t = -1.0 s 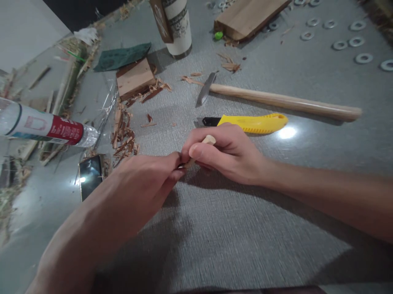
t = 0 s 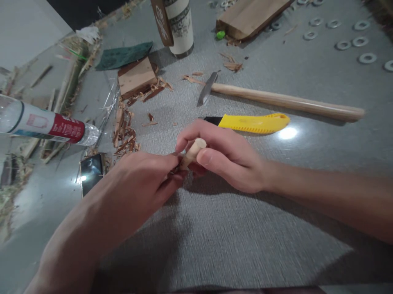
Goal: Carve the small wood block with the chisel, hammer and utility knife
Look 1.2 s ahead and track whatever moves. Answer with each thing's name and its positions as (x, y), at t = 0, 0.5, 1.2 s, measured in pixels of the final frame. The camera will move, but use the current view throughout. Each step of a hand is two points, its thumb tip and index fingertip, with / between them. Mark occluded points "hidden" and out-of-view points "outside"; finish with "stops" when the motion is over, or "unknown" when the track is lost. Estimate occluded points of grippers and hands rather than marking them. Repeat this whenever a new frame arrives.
right hand: (189, 157)/(179, 160) (182, 163)/(181, 170) (198, 153)/(181, 142)

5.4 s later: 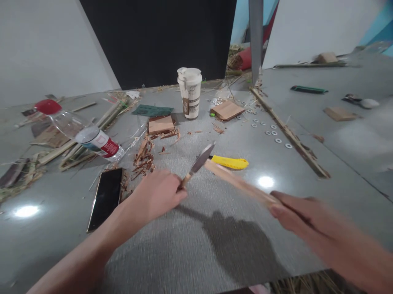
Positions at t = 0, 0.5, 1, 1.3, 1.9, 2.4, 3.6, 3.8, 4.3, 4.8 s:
wooden-handled hammer: hidden (250, 143) (240, 138) (243, 139) (236, 143) (236, 143) (236, 149) (236, 146) (226, 147) (215, 152)
wooden-handled chisel: (185, 180) (161, 159) (150, 176) (150, 176) (147, 173) (147, 168) (143, 158) (144, 159) (168, 165) (166, 163)
small narrow wood block: hidden (143, 206) (180, 176) (182, 170) (183, 166) (181, 163) (165, 165) (129, 194) (135, 216) (148, 213)
left hand: (179, 188)/(171, 198) (173, 169)/(166, 185) (175, 172)/(181, 176) (176, 173)/(180, 174) (175, 167)/(180, 174) (175, 165)/(177, 170) (164, 154)/(167, 162) (150, 166)/(143, 175) (161, 173)/(158, 183) (171, 170)/(166, 170)

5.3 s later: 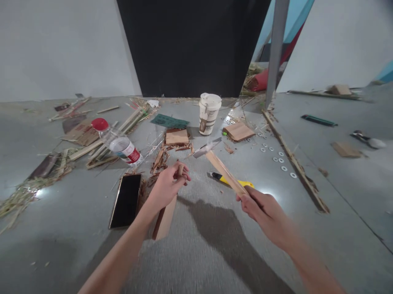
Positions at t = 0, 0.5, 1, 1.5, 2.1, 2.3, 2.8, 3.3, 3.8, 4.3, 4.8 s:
wooden-handled hammer: (227, 175) (220, 174) (217, 168) (211, 178) (215, 181) stops
wooden-handled chisel: (180, 171) (176, 178) (175, 178) (194, 203) (201, 208) (206, 205) (212, 200) (222, 202) (226, 201) (224, 203) (216, 208)
small narrow wood block: (165, 219) (165, 218) (165, 222) (147, 205) (149, 207) (150, 208) (170, 222) (177, 223) stops
left hand: (184, 177)/(187, 175) (190, 174)/(181, 190) (182, 171)/(179, 181) (200, 197)/(192, 200) (189, 210)/(192, 214) (191, 215)/(195, 211) (171, 221)/(173, 219) (173, 224)/(181, 215) (177, 227)/(178, 218) stops
right hand: (241, 193)/(238, 205) (234, 190)/(236, 204) (223, 186)/(230, 199) (221, 192)/(218, 185) (199, 210)/(200, 211) (206, 207)/(207, 212) (219, 196)/(217, 196) (229, 195)/(233, 199) (235, 192)/(237, 197) (231, 197)/(234, 200) (218, 207)/(225, 207)

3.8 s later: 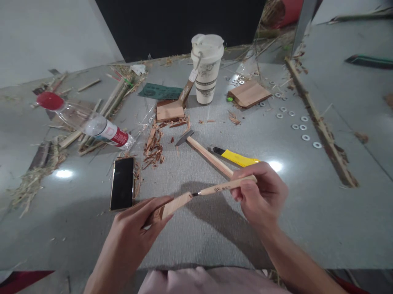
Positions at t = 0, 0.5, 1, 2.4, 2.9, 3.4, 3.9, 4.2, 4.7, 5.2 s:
wooden-handled hammer: (214, 160) (214, 160) (214, 160) (214, 160) (214, 160) (214, 160) (214, 160) (214, 160) (211, 159) (224, 157)
wooden-handled chisel: (223, 187) (221, 189) (211, 195) (199, 192) (196, 191) (197, 192) (197, 192) (193, 190) (195, 184) (191, 179)
small narrow wood block: (168, 209) (169, 208) (168, 208) (170, 202) (170, 201) (157, 196) hidden hidden hidden hidden
left hand: (169, 213)/(171, 203) (168, 212)/(172, 201) (167, 210)/(172, 203) (166, 204)/(170, 203) (165, 204)/(171, 201) (177, 200)/(178, 197) (186, 195)/(186, 195) (183, 193)/(184, 198) (193, 188)/(186, 192) (191, 186)/(182, 193)
right hand: (236, 176)/(238, 182) (230, 181)/(233, 185) (213, 194)/(222, 194) (198, 194)/(206, 199) (194, 193)/(203, 197) (190, 194)/(197, 197) (188, 195)/(195, 198) (187, 195)/(195, 194) (222, 172)/(221, 169) (237, 177)/(240, 187)

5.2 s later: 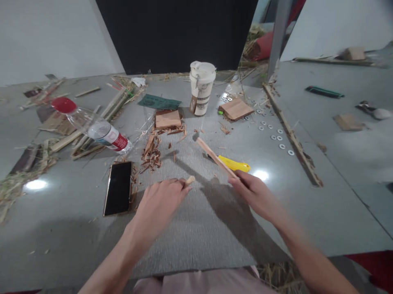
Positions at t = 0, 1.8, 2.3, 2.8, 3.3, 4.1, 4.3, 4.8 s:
wooden-handled hammer: (217, 161) hidden (238, 199) (294, 174) (245, 190) (235, 197) (228, 197) (272, 167)
wooden-handled chisel: (189, 181) (187, 181) (186, 183) (185, 182) (183, 185) (181, 185) (181, 186) (168, 185)
left hand: (188, 187)/(180, 195) (186, 188)/(179, 193) (184, 189)/(179, 192) (183, 190)/(178, 193) (182, 190)/(177, 195) (179, 192)/(175, 194) (178, 192)/(174, 195) (171, 191)/(166, 204)

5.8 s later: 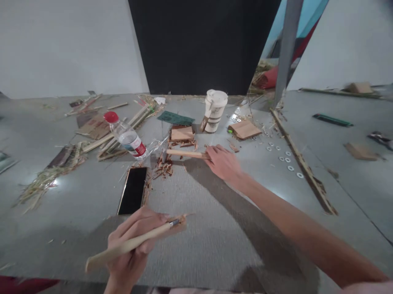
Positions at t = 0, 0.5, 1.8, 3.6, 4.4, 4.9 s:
wooden-handled hammer: (190, 154) hidden hidden (234, 162) (250, 157) (248, 156)
wooden-handled chisel: (135, 243) (150, 229) (157, 233) hidden (217, 194) (219, 192)
small narrow wood block: (174, 226) (172, 234) (175, 240) hidden hidden (193, 199)
square wood block with a dark bark edge: (182, 133) (182, 133) hidden (201, 203) stops
left hand: (152, 243)/(167, 223) (163, 231)/(174, 220) (172, 234)/(180, 231) unknown

